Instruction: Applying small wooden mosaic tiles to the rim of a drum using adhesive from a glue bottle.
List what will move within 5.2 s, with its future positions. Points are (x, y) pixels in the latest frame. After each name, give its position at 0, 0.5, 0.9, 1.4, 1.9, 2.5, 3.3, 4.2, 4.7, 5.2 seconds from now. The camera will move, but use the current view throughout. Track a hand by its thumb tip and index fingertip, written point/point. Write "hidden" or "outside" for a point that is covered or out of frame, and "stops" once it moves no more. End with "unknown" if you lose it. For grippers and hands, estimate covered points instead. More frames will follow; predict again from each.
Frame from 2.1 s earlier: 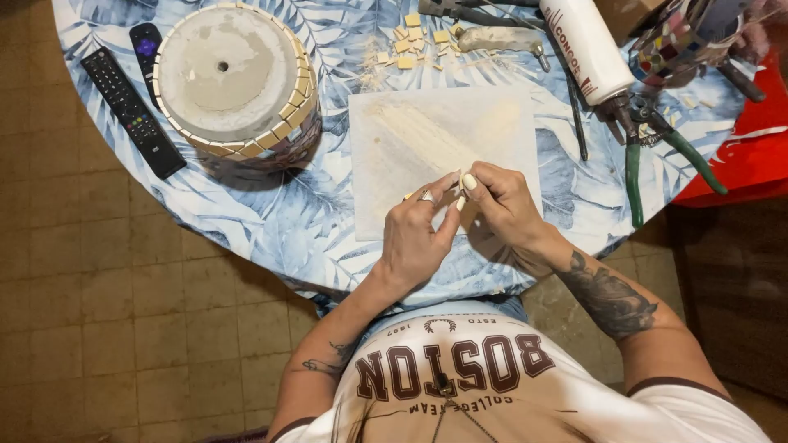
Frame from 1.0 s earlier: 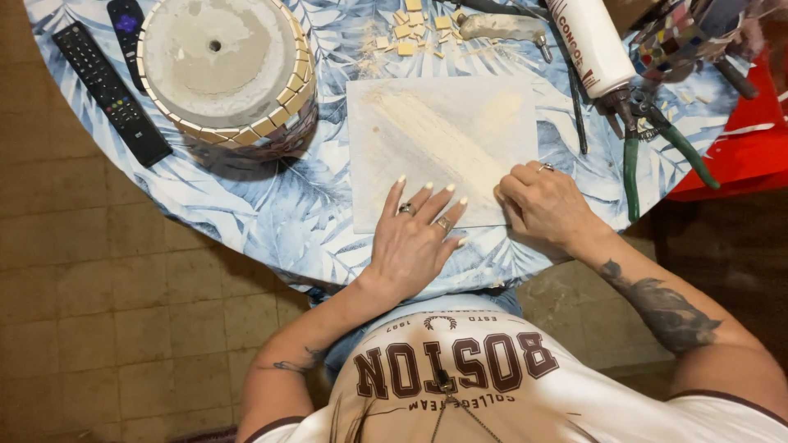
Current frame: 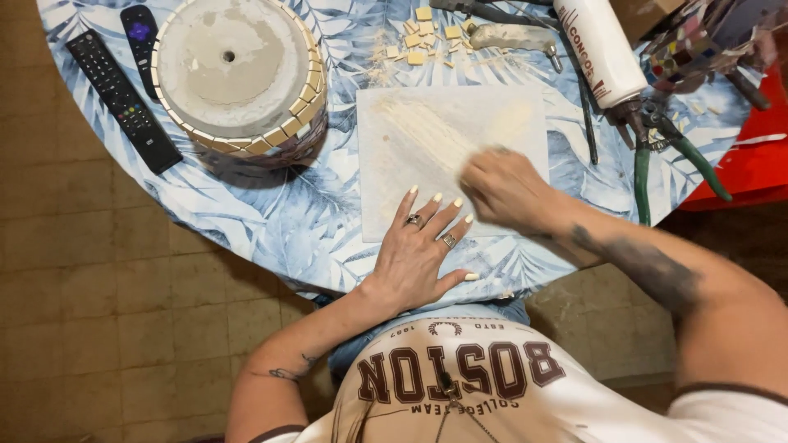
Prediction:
left hand: (471, 274)/(469, 221) (475, 276)/(470, 222) (484, 223)/(480, 181) (490, 223)/(484, 185) (470, 264)/(466, 219) (473, 271)/(465, 218) (489, 250)/(479, 198) (484, 202)/(483, 191) (473, 233)/(467, 199) (478, 266)/(467, 212)
right hand: (460, 187)/(472, 186) (499, 215)/(509, 215) (496, 190)/(506, 211) (492, 184)/(501, 210) (463, 181)/(472, 183) (496, 205)/(503, 209) (527, 189)/(527, 196) (499, 188)/(504, 225) (486, 187)/(494, 209) (427, 147)/(439, 149)

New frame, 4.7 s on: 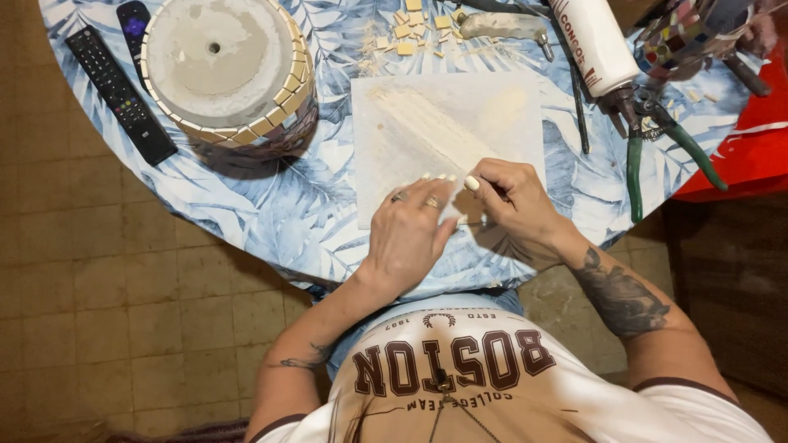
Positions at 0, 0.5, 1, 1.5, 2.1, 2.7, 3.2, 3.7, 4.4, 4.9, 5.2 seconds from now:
small pale yellow mosaic tile: hidden hidden hidden hidden hidden hidden hidden hidden (481, 172) (470, 180) (470, 184)
left hand: (456, 221)/(450, 187) (463, 254)/(452, 201) (464, 259)/(450, 200) (463, 261)/(449, 203) (461, 259)/(450, 199) (463, 257)/(452, 199) (463, 263)/(451, 198) (470, 263)/(455, 197) (484, 212)/(475, 168) (466, 198)/(463, 169) (469, 194)/(466, 174)
right hand: (468, 174)/(477, 197) (414, 137)/(426, 138) (494, 199)/(503, 202) (446, 168)/(462, 169) (410, 135)/(425, 137) (383, 113)/(394, 114) (417, 138)/(431, 140) (524, 198)/(534, 199) (488, 161)/(493, 189) (474, 173)/(475, 207) (473, 177)/(477, 208)

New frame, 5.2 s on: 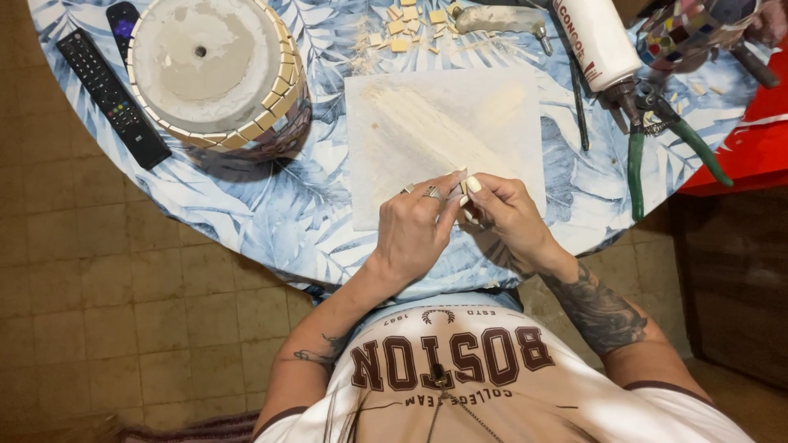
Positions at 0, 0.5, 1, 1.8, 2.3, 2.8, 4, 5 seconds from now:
small pale yellow mosaic tile: (464, 186) (460, 186) (454, 191) (451, 195) hidden hidden hidden (464, 186)
left hand: (463, 196)/(460, 176) (460, 202)/(460, 176) (448, 197)/(450, 178) (448, 199)/(447, 184) (447, 235)/(443, 202) (453, 254)/(444, 201) (453, 259)/(442, 203) (454, 202)/(461, 165)
right hand: (468, 179)/(472, 211) (463, 185)/(459, 197) (457, 181)/(445, 198) (445, 188)/(442, 211) (494, 196)/(507, 196) (370, 103)/(382, 108) (436, 159)/(450, 162) (457, 170)/(458, 203)

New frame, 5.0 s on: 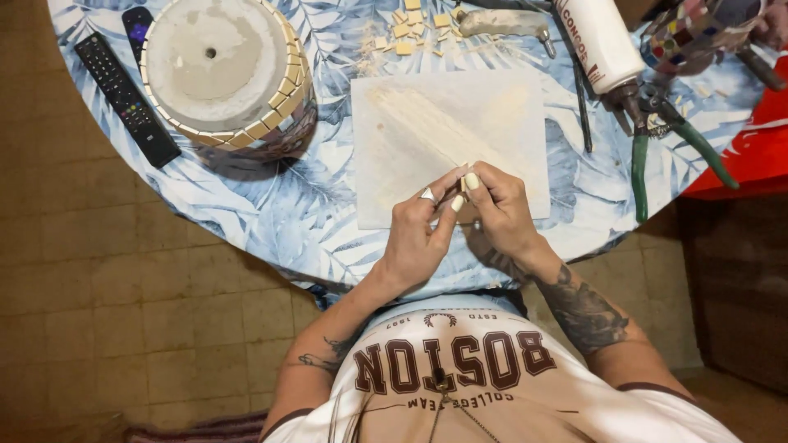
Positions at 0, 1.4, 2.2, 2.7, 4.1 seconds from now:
small pale yellow mosaic tile: (463, 183) (443, 183) (382, 167) (369, 163) (397, 164)
left hand: (454, 200)/(461, 164) (435, 192)/(449, 171) (373, 179)/(388, 158) (361, 173)/(376, 152) (393, 176)/(392, 158)
right hand: (456, 167)/(458, 200) (455, 176)/(453, 215) (388, 165)/(383, 155) (378, 163)/(376, 150) (405, 147)/(404, 164)

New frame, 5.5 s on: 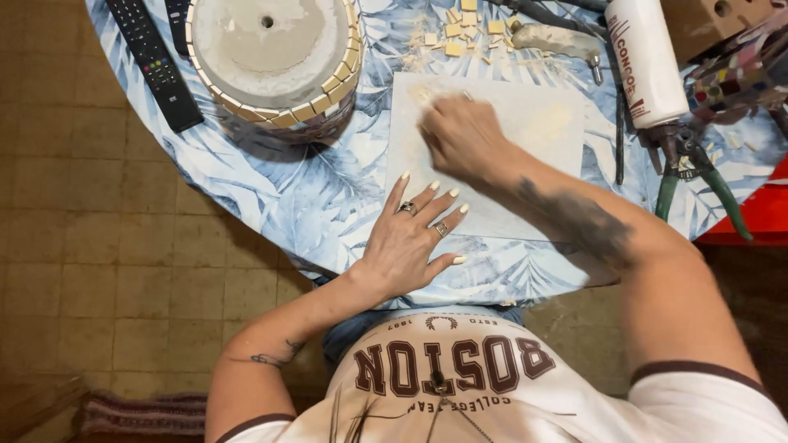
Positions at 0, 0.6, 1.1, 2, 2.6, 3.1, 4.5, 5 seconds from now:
small pale yellow mosaic tile: hidden hidden hidden (504, 206) (494, 202) hidden (489, 186) (487, 188)
left hand: (464, 256)/(464, 212) (468, 263)/(467, 212) (469, 265)/(467, 212) (486, 225)/(492, 182) (480, 215)/(493, 183) (463, 248)/(470, 210) (479, 192)/(473, 191) (481, 191)/(479, 188)
right hand: (427, 131)/(439, 133) (467, 176)/(479, 178) (506, 210)/(515, 216) (515, 202)/(516, 220) (495, 192)/(507, 219) (459, 150)/(471, 151) (517, 166)/(519, 198) (494, 177)/(506, 196)

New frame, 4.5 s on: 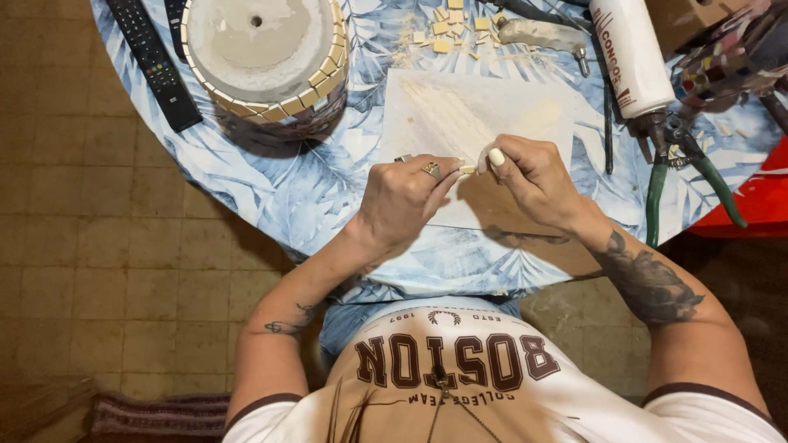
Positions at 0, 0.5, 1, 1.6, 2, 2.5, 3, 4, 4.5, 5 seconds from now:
small pale yellow mosaic tile: (468, 170) (466, 171) (457, 187) (459, 171) (458, 165) (463, 166) (467, 166) (466, 169) (466, 168) (475, 172)
white glue bottle with black nozzle: (632, 58) (632, 58) (632, 58) (625, 50) (636, 55) (648, 81) (648, 81) (637, 89) (637, 91) (651, 85)
left hand: (458, 175)/(454, 175) (458, 173)/(458, 171) (453, 189)/(450, 193) (449, 177)/(448, 174) (449, 171)/(444, 171) (454, 171)/(433, 191) (461, 172)/(440, 186) (460, 175)/(451, 177) (460, 175)/(452, 174) (468, 180)/(462, 185)
right hand: (493, 148)/(498, 181) (472, 160)/(485, 180) (467, 178)/(466, 185) (613, 68)/(660, 55) (608, 96)/(632, 50) (596, 119)/(693, 68) (593, 117)/(689, 70) (586, 125)/(691, 82) (582, 129)/(696, 80) (566, 111)/(637, 77)

